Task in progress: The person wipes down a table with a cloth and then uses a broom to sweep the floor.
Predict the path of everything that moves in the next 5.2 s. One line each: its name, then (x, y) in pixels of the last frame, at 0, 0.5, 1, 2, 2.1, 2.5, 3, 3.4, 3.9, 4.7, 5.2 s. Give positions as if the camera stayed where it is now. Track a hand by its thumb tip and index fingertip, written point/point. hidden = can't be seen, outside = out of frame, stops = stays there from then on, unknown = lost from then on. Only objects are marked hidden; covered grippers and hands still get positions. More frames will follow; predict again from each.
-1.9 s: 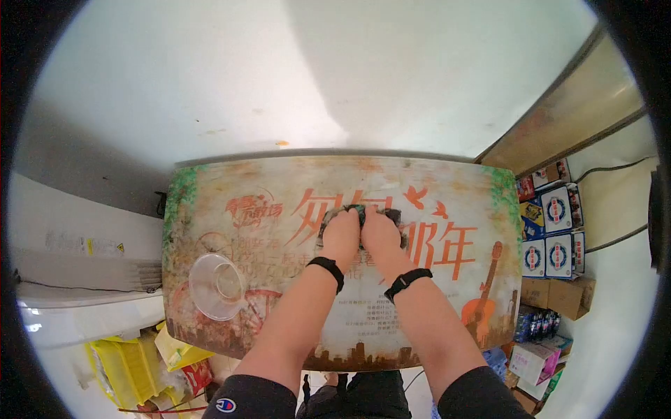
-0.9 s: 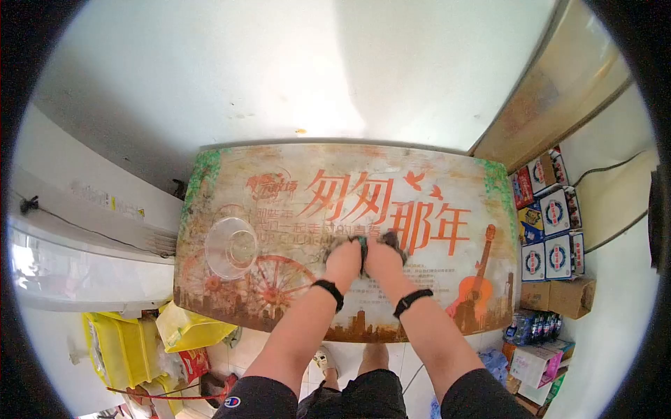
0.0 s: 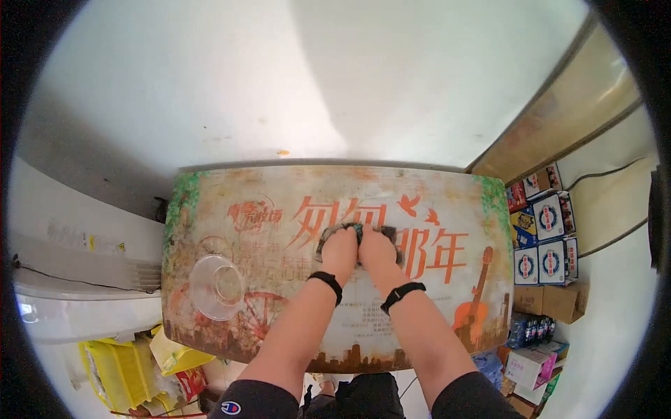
dark grey-green cleaning cloth: (359, 235) (357, 185) (355, 197) (358, 306) (357, 292) (359, 233) (354, 233) (331, 334) (325, 307) (317, 259) (324, 333)
left hand: (349, 243)/(347, 240) (347, 191)/(346, 190) (344, 202)/(343, 202) (350, 311)/(346, 310) (349, 300)/(346, 295) (350, 241)/(347, 238) (345, 238)/(342, 239) (324, 340)/(320, 338) (317, 313)/(314, 312) (310, 267)/(307, 265) (316, 339)/(313, 337)
right hand: (366, 242)/(368, 233) (363, 186)/(364, 184) (363, 198)/(363, 196) (364, 315)/(368, 307) (364, 302)/(369, 294) (365, 235)/(367, 233) (362, 235)/(362, 230) (339, 342)/(342, 337) (332, 315)/(336, 310) (324, 260)/(325, 257) (332, 336)/(332, 331)

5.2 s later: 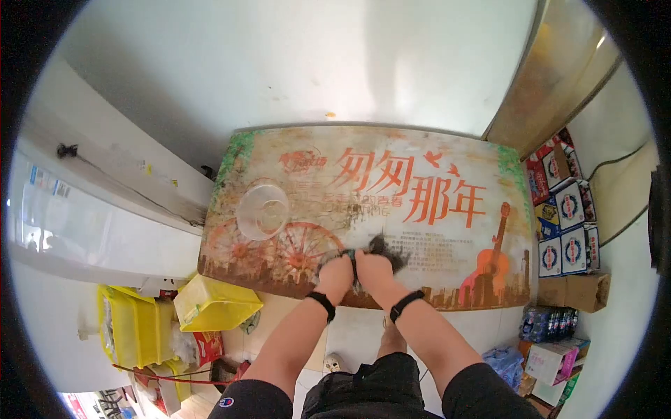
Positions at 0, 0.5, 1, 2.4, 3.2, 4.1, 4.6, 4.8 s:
dark grey-green cleaning cloth: (354, 262) (353, 265) (352, 215) (337, 268) (338, 250) (342, 231) (340, 213) (339, 233)
left hand: (347, 266)/(344, 266) (345, 272)/(342, 269) (344, 221)/(341, 220) (329, 274)/(327, 273) (330, 257)/(328, 256) (333, 240)/(330, 239) (332, 224)/(329, 222) (331, 242)/(329, 243)
right hand: (362, 266)/(363, 260) (360, 275)/(362, 265) (358, 219)/(360, 214) (343, 275)/(344, 266) (345, 255)/(345, 239) (346, 234)/(349, 229) (345, 216)/(347, 210) (346, 240)/(347, 233)

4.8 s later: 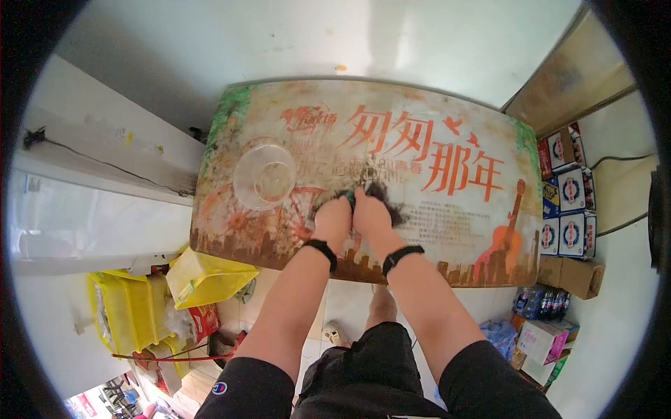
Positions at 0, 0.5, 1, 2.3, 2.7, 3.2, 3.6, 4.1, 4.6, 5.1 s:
dark grey-green cleaning cloth: (352, 201) (356, 266) (357, 190) (371, 185) (370, 159) (372, 231) (371, 222) (370, 178) (369, 154) (371, 168)
left hand: (344, 210)/(341, 211) (346, 274)/(343, 272) (348, 198)/(344, 196) (361, 194)/(358, 191) (361, 164)/(358, 165) (361, 240)/(357, 239) (360, 225)/(357, 224) (360, 184)/(357, 183) (359, 161)/(356, 159) (356, 175)/(354, 171)
right hand: (361, 209)/(362, 201) (358, 278)/(363, 268) (363, 194)/(366, 189) (377, 186)/(379, 184) (376, 161)/(378, 155) (378, 243)/(382, 225) (378, 227)/(381, 218) (377, 181)/(379, 175) (374, 156)/(376, 153) (381, 174)/(382, 159)

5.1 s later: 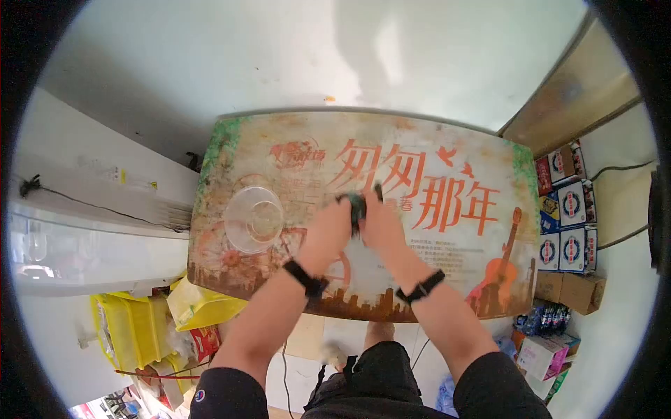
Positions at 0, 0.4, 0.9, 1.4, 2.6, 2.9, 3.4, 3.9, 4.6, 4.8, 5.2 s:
dark grey-green cleaning cloth: (358, 209) (357, 300) (354, 235) (355, 265) (456, 309) (441, 310) (342, 299) (396, 306) (379, 307) (330, 297) (363, 308)
left hand: (342, 216)/(341, 212) (348, 307)/(344, 305) (343, 246)/(341, 242) (346, 275)/(344, 270) (456, 337)/(450, 319) (441, 339)/(438, 320) (345, 331)/(337, 310) (394, 332)/(389, 311) (377, 328)/(369, 309) (328, 318)/(319, 298) (366, 326)/(359, 312)
right hand: (367, 215)/(369, 199) (361, 312)/(368, 300) (360, 243)/(363, 234) (362, 271)/(365, 262) (469, 321)/(468, 308) (460, 324)/(451, 310) (365, 314)/(349, 302) (417, 322)/(407, 311) (397, 316)/(388, 309) (350, 307)/(343, 302) (382, 317)/(372, 306)

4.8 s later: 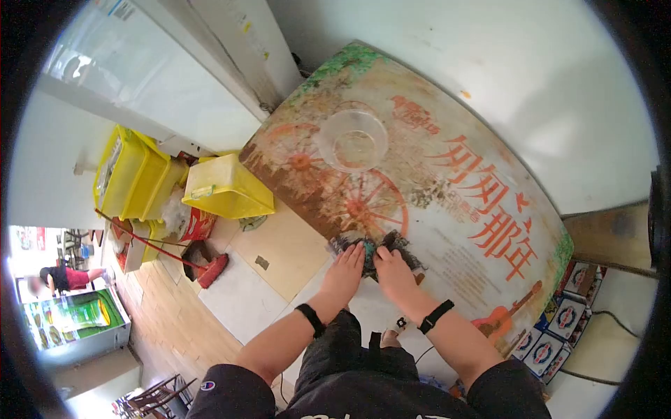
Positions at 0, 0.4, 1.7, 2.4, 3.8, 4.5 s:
dark grey-green cleaning cloth: (370, 253) (392, 280) (374, 263) (441, 316) (487, 343) (388, 253)
left hand: (356, 271)/(360, 248) (383, 298)/(385, 281) (364, 277)/(369, 266) (426, 330)/(435, 316) (476, 351)/(482, 343) (369, 274)/(375, 256)
right hand: (383, 273)/(378, 264) (401, 298)/(399, 283) (382, 280)/(380, 268) (444, 342)/(447, 325) (474, 367)/(482, 357) (393, 280)/(395, 264)

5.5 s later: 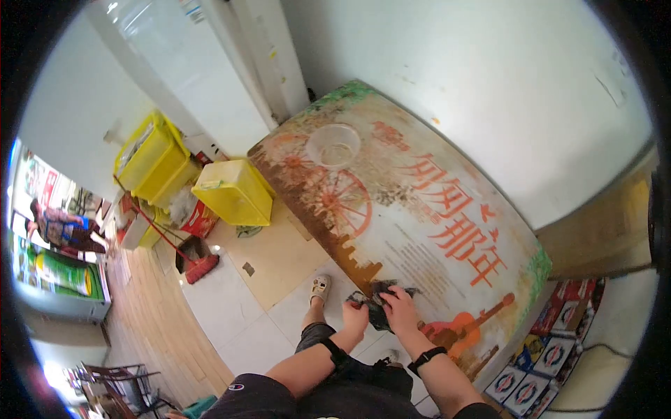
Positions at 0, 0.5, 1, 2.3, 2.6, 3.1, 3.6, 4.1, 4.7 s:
dark grey-green cleaning cloth: (377, 307) (343, 268) (334, 261) (332, 251) (358, 287) (345, 263) (327, 238) (352, 283) (345, 262)
left hand: (364, 303)/(355, 300) (337, 261)/(331, 266) (330, 254)/(331, 267) (321, 239)/(314, 246) (351, 277)/(345, 285) (337, 254)/(329, 262) (317, 228)/(309, 237) (346, 271)/(336, 276) (337, 253)/(328, 259)
right hand: (387, 307)/(382, 295) (345, 262)/(351, 255) (337, 249)/(344, 241) (332, 240)/(342, 243) (358, 279)/(368, 284) (347, 255)/(355, 262) (330, 231)/(339, 237) (357, 279)/(364, 287) (347, 255)/(355, 264)

